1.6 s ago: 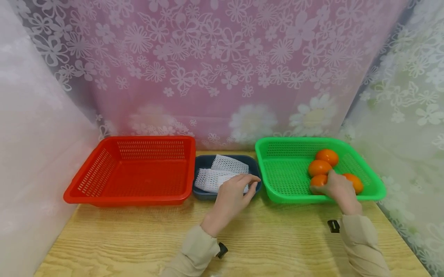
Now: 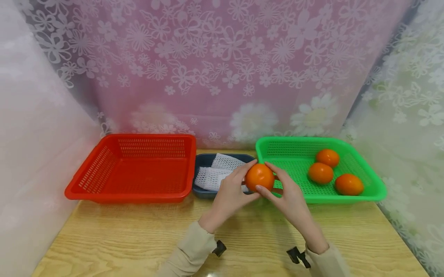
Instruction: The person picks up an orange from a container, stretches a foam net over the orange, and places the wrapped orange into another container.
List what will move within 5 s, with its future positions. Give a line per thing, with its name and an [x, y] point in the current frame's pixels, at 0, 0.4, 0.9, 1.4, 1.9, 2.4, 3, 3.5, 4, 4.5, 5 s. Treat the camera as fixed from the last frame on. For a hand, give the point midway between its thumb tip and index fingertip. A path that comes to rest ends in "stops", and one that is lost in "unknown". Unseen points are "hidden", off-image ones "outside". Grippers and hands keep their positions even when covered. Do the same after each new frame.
orange: [259, 178] [236, 193] [229, 206] [228, 215] [227, 215] [227, 218] [228, 220] stops
left hand: [265, 177] [244, 191] [237, 204] [236, 215] [236, 213] [237, 213] [238, 216] [239, 216] [238, 207] [227, 191] [221, 184]
right hand: [265, 176] [246, 192] [237, 204] [235, 213] [235, 214] [239, 199] [236, 177] [239, 179] [244, 173] [242, 179] [233, 186]

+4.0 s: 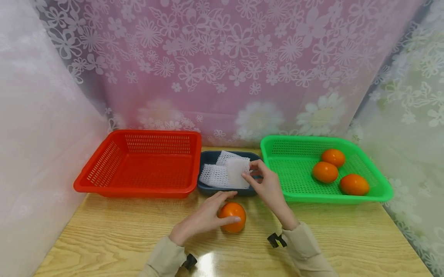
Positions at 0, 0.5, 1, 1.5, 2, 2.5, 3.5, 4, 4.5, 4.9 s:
white foam net: [238, 173] [237, 172] [231, 181] [228, 187] [227, 198] [234, 197] [233, 208] [232, 214] stops
left hand: [243, 204] [232, 188] [226, 181] [226, 179] [235, 190] [233, 187] [233, 193] [229, 198] [227, 200] [226, 201]
right hand: [249, 171] [247, 177] [238, 184] [243, 180] [235, 190] [236, 190] [249, 199] [247, 204] [246, 202] [244, 201]

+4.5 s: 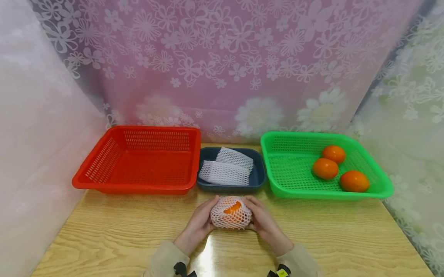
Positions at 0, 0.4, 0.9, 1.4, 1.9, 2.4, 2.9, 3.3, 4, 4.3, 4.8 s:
orange: [232, 213] [231, 213] [229, 209] [227, 209] [226, 205] [225, 206] [224, 200] [229, 198] [227, 203] [227, 204] [235, 198]
white foam net: [231, 213] [231, 214] [229, 211] [231, 210] [229, 205] [228, 207] [224, 204] [227, 202] [227, 207] [227, 208] [235, 202]
left hand: [227, 197] [226, 198] [224, 193] [227, 189] [228, 187] [228, 188] [225, 185] [227, 185] [232, 185] [232, 185] [231, 180]
right hand: [246, 199] [244, 198] [240, 194] [239, 196] [238, 193] [242, 194] [239, 186] [230, 196] [229, 201] [230, 200] [237, 192]

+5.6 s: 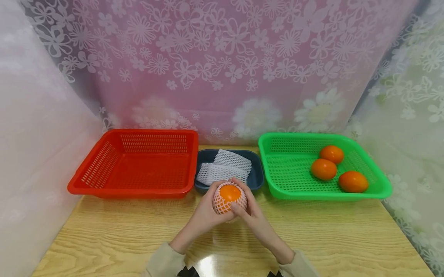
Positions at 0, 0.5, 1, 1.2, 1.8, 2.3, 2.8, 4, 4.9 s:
orange: [230, 198] [189, 166] [172, 170] [174, 173] [173, 180] stops
orange: [353, 182] [353, 182] [353, 182] [353, 182] [353, 182] [353, 182] [353, 182] [330, 164] [268, 183]
white foam net: [228, 201] [189, 169] [174, 170] [175, 173] [172, 179] stops
left hand: [237, 196] [198, 160] [178, 167] [179, 171] [179, 163] [175, 157] [183, 155] [245, 167] [274, 179]
right hand: [236, 190] [243, 185] [242, 187] [242, 188] [244, 188] [284, 171] [344, 162] [333, 160] [275, 185]

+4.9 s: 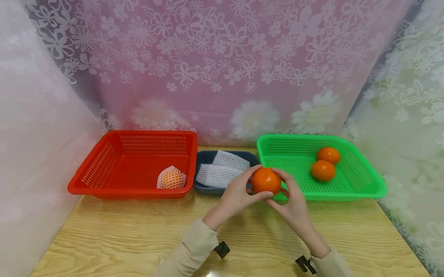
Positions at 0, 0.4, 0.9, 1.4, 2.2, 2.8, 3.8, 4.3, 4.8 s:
orange: [266, 182] [249, 192] [233, 207] [227, 213] stops
white foam net: [223, 176] [223, 176] [223, 176] [223, 176] [223, 176] [223, 179] [235, 170] [227, 176] [232, 198]
left hand: [272, 179] [256, 189] [241, 204] [237, 211] [236, 211] [238, 212] [226, 183] [219, 177] [231, 183]
right hand: [273, 185] [261, 191] [242, 203] [236, 208] [239, 176] [237, 175] [242, 176] [236, 183] [236, 189]

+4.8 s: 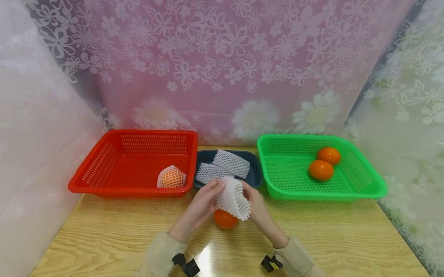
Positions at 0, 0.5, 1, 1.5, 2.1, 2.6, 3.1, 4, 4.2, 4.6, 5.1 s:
orange: [226, 216] [226, 216] [226, 216] [226, 216] [226, 214] [227, 209] [226, 207] [225, 202] [223, 200] [231, 195] [234, 192]
white foam net: [232, 198] [233, 191] [228, 203] [226, 212] [225, 213] [226, 210] [225, 208] [226, 205] [223, 203] [229, 199] [234, 194]
left hand: [231, 182] [231, 182] [225, 190] [222, 197] [221, 200] [222, 195] [227, 193] [226, 192] [224, 191] [226, 189] [234, 183]
right hand: [236, 188] [243, 187] [247, 194] [245, 202] [243, 204] [239, 198] [239, 194] [241, 193] [243, 186] [233, 194] [241, 182]

